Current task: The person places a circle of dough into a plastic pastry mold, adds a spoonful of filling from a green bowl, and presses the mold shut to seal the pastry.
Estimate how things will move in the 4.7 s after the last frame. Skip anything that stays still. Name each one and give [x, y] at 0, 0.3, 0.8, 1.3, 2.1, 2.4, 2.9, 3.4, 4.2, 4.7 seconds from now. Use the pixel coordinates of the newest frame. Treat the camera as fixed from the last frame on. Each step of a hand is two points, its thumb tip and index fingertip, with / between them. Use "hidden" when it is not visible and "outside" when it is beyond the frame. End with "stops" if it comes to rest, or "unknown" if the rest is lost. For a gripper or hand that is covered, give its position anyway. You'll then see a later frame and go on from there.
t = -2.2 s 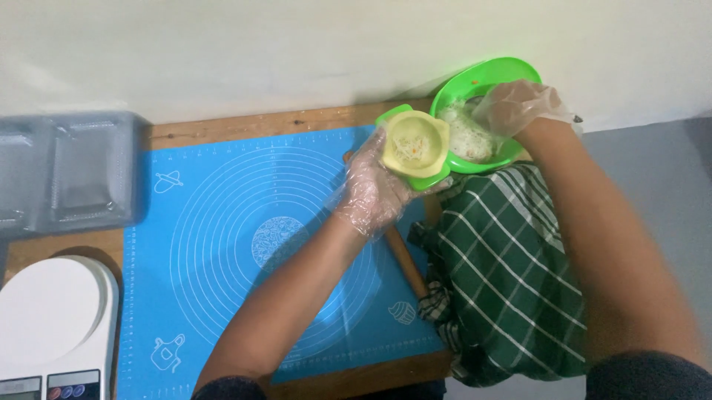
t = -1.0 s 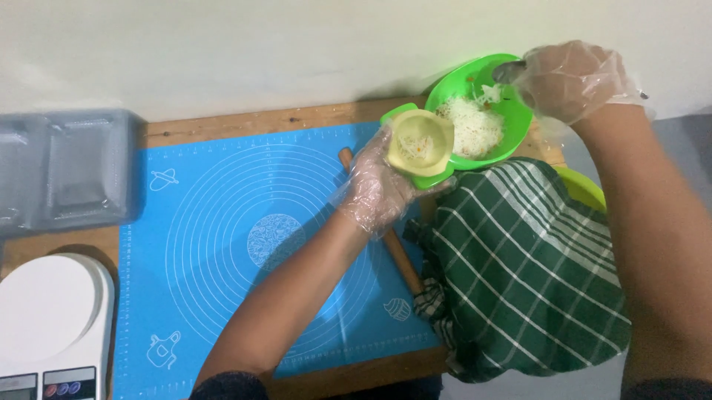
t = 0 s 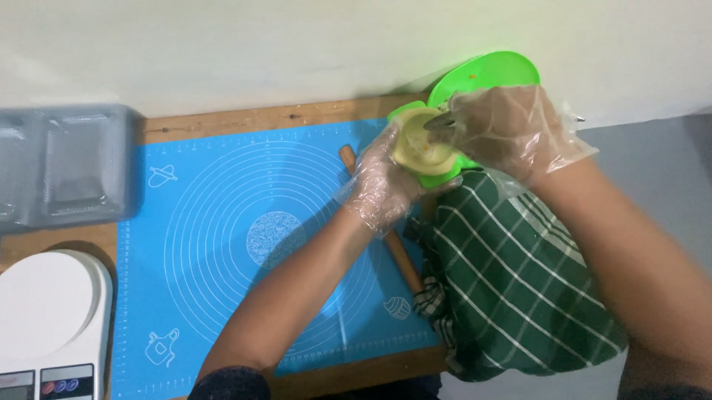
green plastic pastry mold: [426, 144] [423, 143] [411, 141] [408, 142] [417, 144] [418, 144] [425, 144] [421, 146] [335, 182] [241, 227]
yellow dough circle: [424, 142] [425, 140] [413, 138] [410, 139] [418, 141] [420, 142] [427, 141] [420, 145] [336, 180] [243, 225]
metal spoon: [443, 124] [474, 96] [484, 108] [471, 118] [509, 74] [508, 72] [524, 37] [445, 120] [474, 115] [489, 116]
left hand: [395, 120]/[427, 118] [391, 117]/[421, 117] [378, 113]/[404, 113] [376, 117]/[402, 113] [385, 122]/[411, 113] [387, 121]/[416, 118] [393, 120]/[421, 118] [390, 122]/[425, 120] [291, 162]/[333, 143] [191, 211]/[242, 187]
right hand: [427, 130]/[467, 133] [470, 90]/[494, 105] [479, 94]/[510, 115] [462, 105]/[492, 125] [523, 78]/[538, 98] [508, 71]/[531, 91] [651, 56]/[575, 55] [444, 130]/[464, 131] [501, 127]/[508, 132] [303, 157]/[292, 141]

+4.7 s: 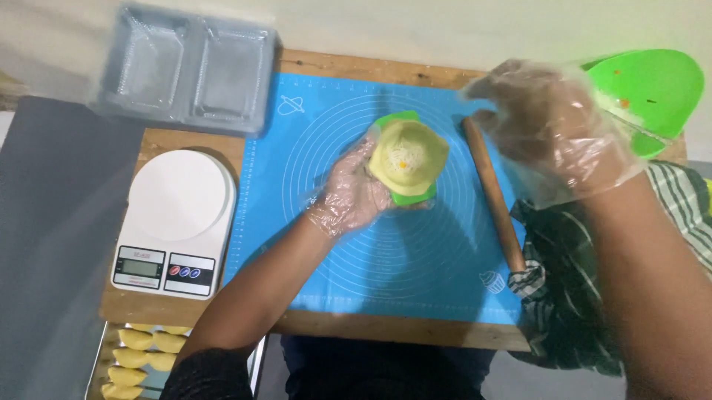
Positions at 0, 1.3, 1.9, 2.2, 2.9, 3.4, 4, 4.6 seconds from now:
green plastic pastry mold: [406, 159] [386, 165] [381, 161] [381, 157] [361, 130] [373, 132] [385, 136] [367, 141]
yellow dough circle: [408, 158] [379, 161] [380, 160] [382, 158] [363, 128] [374, 130] [384, 133] [362, 140]
left hand: [374, 132]/[410, 122] [361, 143]/[386, 147] [354, 134]/[387, 140] [352, 138]/[386, 135] [339, 132]/[349, 114] [348, 137]/[350, 112] [367, 125]/[365, 100] [390, 165]/[365, 130]
right hand: [481, 104]/[467, 88] [367, 162]/[385, 100] [417, 142]/[406, 116] [441, 124]/[432, 118] [387, 146]/[392, 145] [402, 137]/[408, 132] [392, 136]/[407, 125] [379, 153]/[387, 124]

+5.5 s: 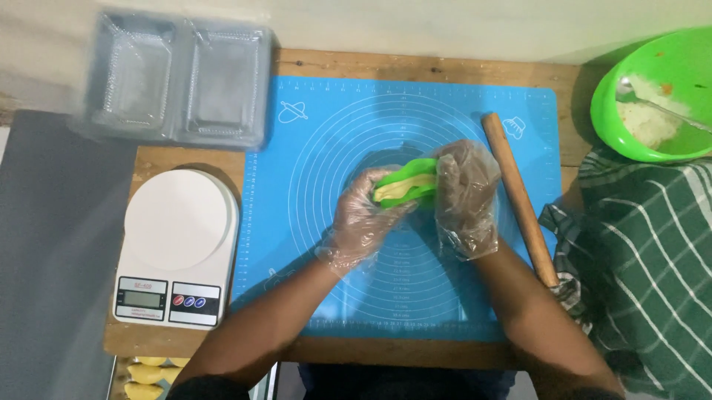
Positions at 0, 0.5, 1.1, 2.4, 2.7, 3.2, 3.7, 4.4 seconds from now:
green plastic pastry mold: [408, 183] [410, 183] [396, 196] [395, 196] [396, 193] [388, 188] [394, 190] [391, 185]
left hand: [420, 202]/[396, 170] [395, 183]/[394, 162] [393, 182]/[386, 190] [400, 193]/[388, 198] [381, 174]/[383, 188] [396, 177]/[383, 187] [376, 167]/[382, 190] [395, 179]/[390, 190]
right hand: [451, 157]/[435, 161] [436, 169]/[441, 151] [406, 173]/[410, 187] [398, 185]/[407, 196] [398, 189]/[402, 182] [403, 180]/[404, 180] [407, 173]/[406, 185] [414, 193]/[417, 201]

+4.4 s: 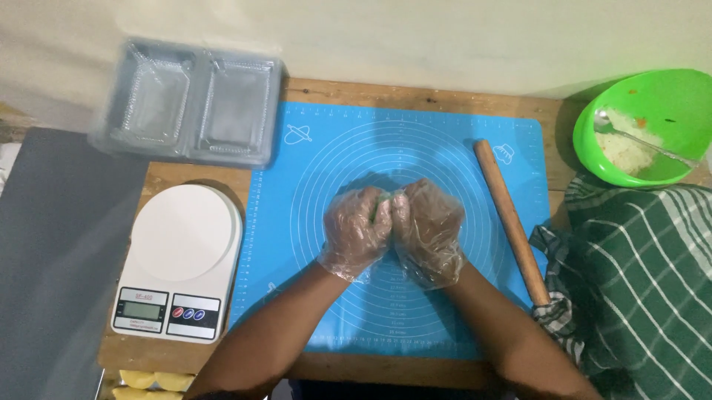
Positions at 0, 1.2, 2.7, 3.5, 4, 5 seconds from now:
left hand: [393, 197]/[388, 208] [393, 193]/[390, 207] [373, 181]/[373, 184] [381, 185]/[390, 198] [365, 181]/[373, 189] [373, 188]/[375, 192]
right hand: [410, 214]/[413, 222] [405, 188]/[411, 208] [418, 189]/[400, 187] [411, 187]/[407, 195] [419, 180]/[406, 187] [426, 188]/[406, 193]

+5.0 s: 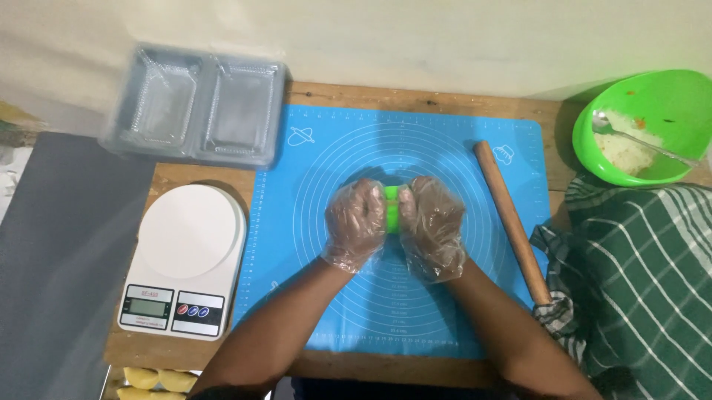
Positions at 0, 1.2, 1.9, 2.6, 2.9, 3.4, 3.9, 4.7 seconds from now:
green plastic pastry mold: [392, 208] [394, 209] [400, 196] [417, 193] [423, 202] [395, 185] [391, 183] [383, 178]
small scrap of yellow dough: hidden hidden hidden [424, 190] [445, 202] [438, 207] [428, 206] [418, 207]
left hand: [374, 186]/[376, 189] [380, 192]/[390, 201] [371, 188]/[384, 170] [424, 207]/[411, 162] [425, 218]/[428, 178] [397, 193]/[376, 157] [382, 180]/[386, 161] [377, 185]/[375, 162]
right hand: [427, 186]/[407, 191] [397, 193]/[402, 201] [434, 188]/[429, 184] [434, 199]/[445, 177] [441, 203]/[450, 196] [447, 200]/[455, 183] [424, 208]/[420, 186] [421, 211]/[418, 195]

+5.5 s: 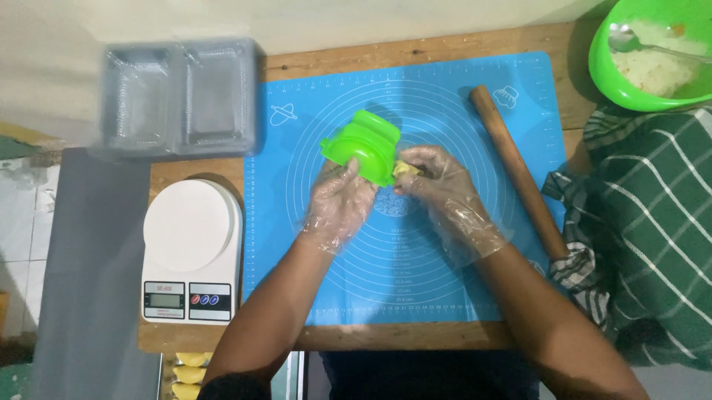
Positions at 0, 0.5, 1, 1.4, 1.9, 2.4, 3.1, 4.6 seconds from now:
green plastic pastry mold: [363, 148] [358, 147] [361, 153] [380, 157] [384, 168] [388, 180] [385, 172] [396, 187]
small scrap of yellow dough: [406, 170] [427, 161] hidden hidden hidden hidden hidden hidden
left hand: [358, 158]/[350, 133] [355, 148]/[348, 128] [362, 145]/[351, 129] [382, 166]/[362, 143] [379, 166]/[368, 141] [392, 180]/[383, 158] [392, 170]/[380, 150] [388, 165]/[381, 145]
right hand: [394, 177]/[403, 151] [412, 171]/[416, 146] [427, 156]/[416, 150] [391, 183]/[399, 156] [398, 189]/[401, 166] [402, 184]/[404, 172] [403, 188]/[404, 174] [400, 184]/[403, 168]

